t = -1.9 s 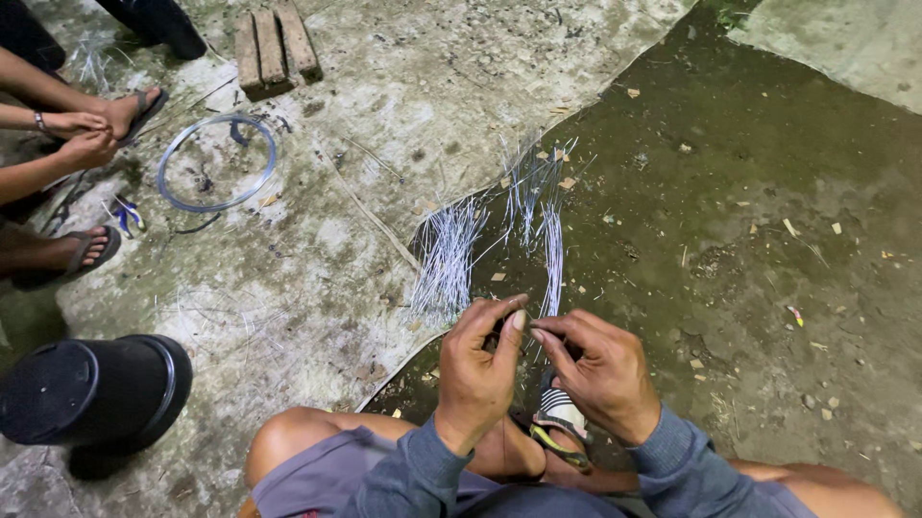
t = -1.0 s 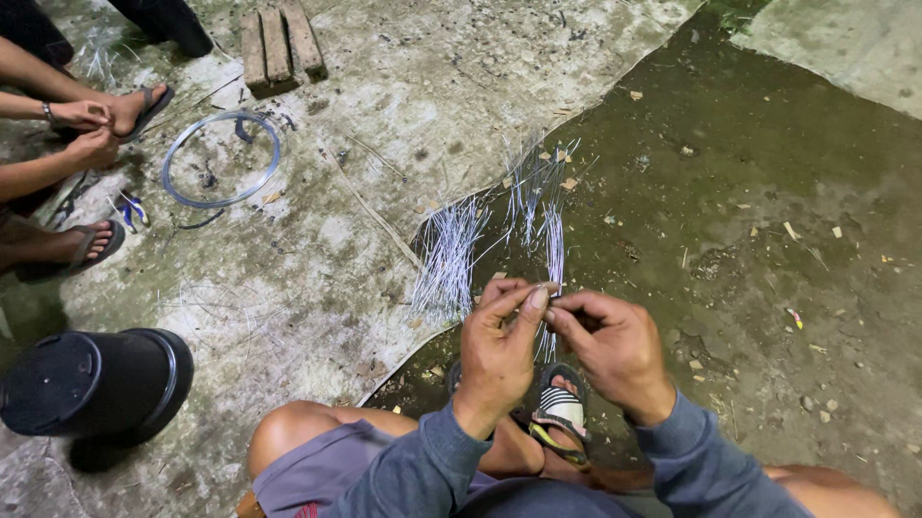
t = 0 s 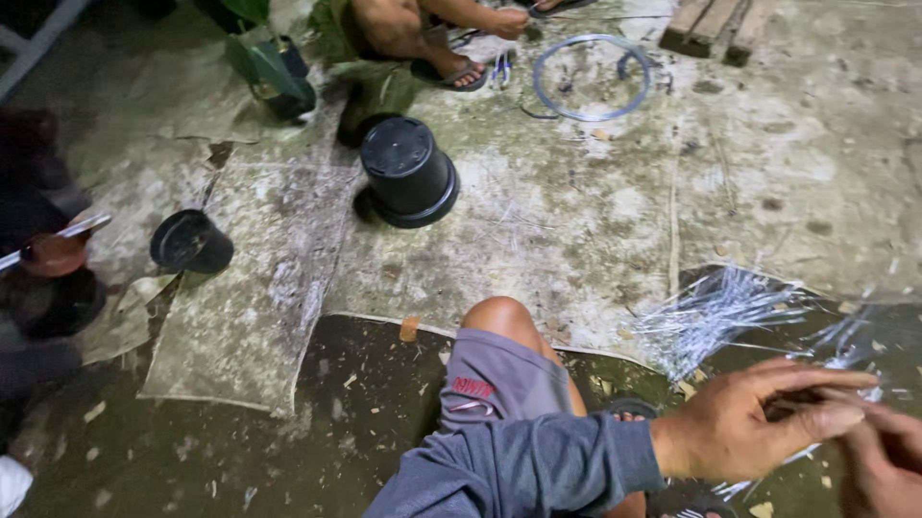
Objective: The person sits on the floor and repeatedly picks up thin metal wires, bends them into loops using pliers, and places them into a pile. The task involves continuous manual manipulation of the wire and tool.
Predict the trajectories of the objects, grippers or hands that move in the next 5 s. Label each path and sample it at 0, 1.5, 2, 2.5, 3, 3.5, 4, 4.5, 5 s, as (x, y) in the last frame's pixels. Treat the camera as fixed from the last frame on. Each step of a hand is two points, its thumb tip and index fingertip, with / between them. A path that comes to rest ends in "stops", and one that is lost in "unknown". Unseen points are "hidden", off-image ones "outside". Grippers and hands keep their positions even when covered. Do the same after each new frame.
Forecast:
small bunch of thin metal wires: (857, 403) (748, 385) (784, 418) (825, 439) (857, 438) (858, 446) outside outside outside
left hand: (824, 424)/(843, 407) (740, 393)/(757, 407) (776, 426)/(795, 440) (816, 448)/(836, 467) (858, 443)/(879, 463) (850, 456)/(863, 471) outside outside outside
right hand: (841, 417)/(831, 405) outside/(695, 494) outside/(715, 511) outside outside outside outside outside outside

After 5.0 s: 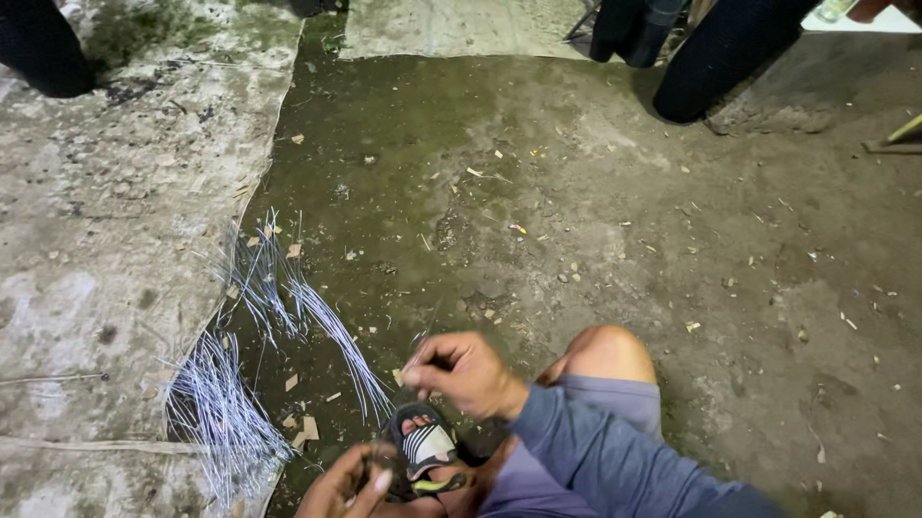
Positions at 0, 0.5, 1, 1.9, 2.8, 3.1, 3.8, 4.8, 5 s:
small bunch of thin metal wires: (403, 381) (394, 403) (390, 408) (378, 421) (359, 444) (377, 453) (368, 459) (369, 466) (380, 469)
left hand: (391, 462)/(403, 454) (386, 424)/(387, 414) (378, 436)/(364, 414) (359, 446)/(356, 432) (361, 458)/(356, 451) (365, 466)/(367, 456) (353, 469)/(354, 462) (359, 480)/(357, 469) (364, 489)/(366, 478)
right hand: (411, 376)/(408, 376) (395, 410)/(395, 411) (399, 403)/(402, 412) (417, 373)/(412, 372) (386, 454)/(384, 436) (380, 446)/(372, 451) (388, 466)/(376, 471) (398, 458)/(390, 450) (385, 442)/(376, 447)

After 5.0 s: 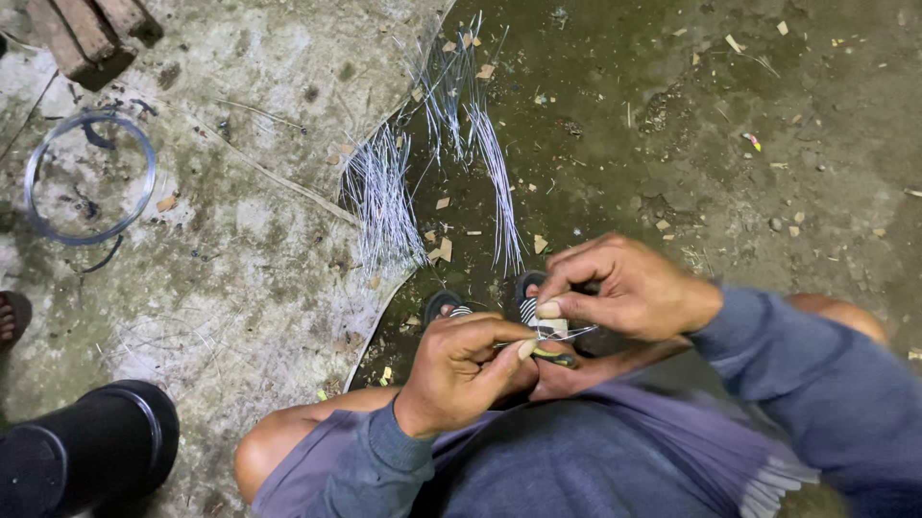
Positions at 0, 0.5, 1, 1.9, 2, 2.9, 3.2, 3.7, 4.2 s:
small bunch of thin metal wires: (545, 334) (527, 315) (532, 330) (538, 338) (539, 345) (521, 334) (528, 328) (509, 291) (452, 281)
left hand: (525, 346)/(531, 337) (512, 318)/(510, 311) (515, 339)/(518, 331) (515, 354)/(528, 340) (519, 355)/(528, 344) (512, 342)/(511, 336) (510, 337)/(512, 328) (477, 313)/(474, 290) (475, 297)/(478, 294)
right hand: (556, 309)/(544, 310) (552, 330)/(548, 318) (533, 328)/(528, 341) (547, 330)/(544, 330) (538, 336)/(536, 341) (538, 340)/(532, 323) (559, 326)/(555, 322) (559, 315)/(563, 305) (522, 349)/(521, 309)

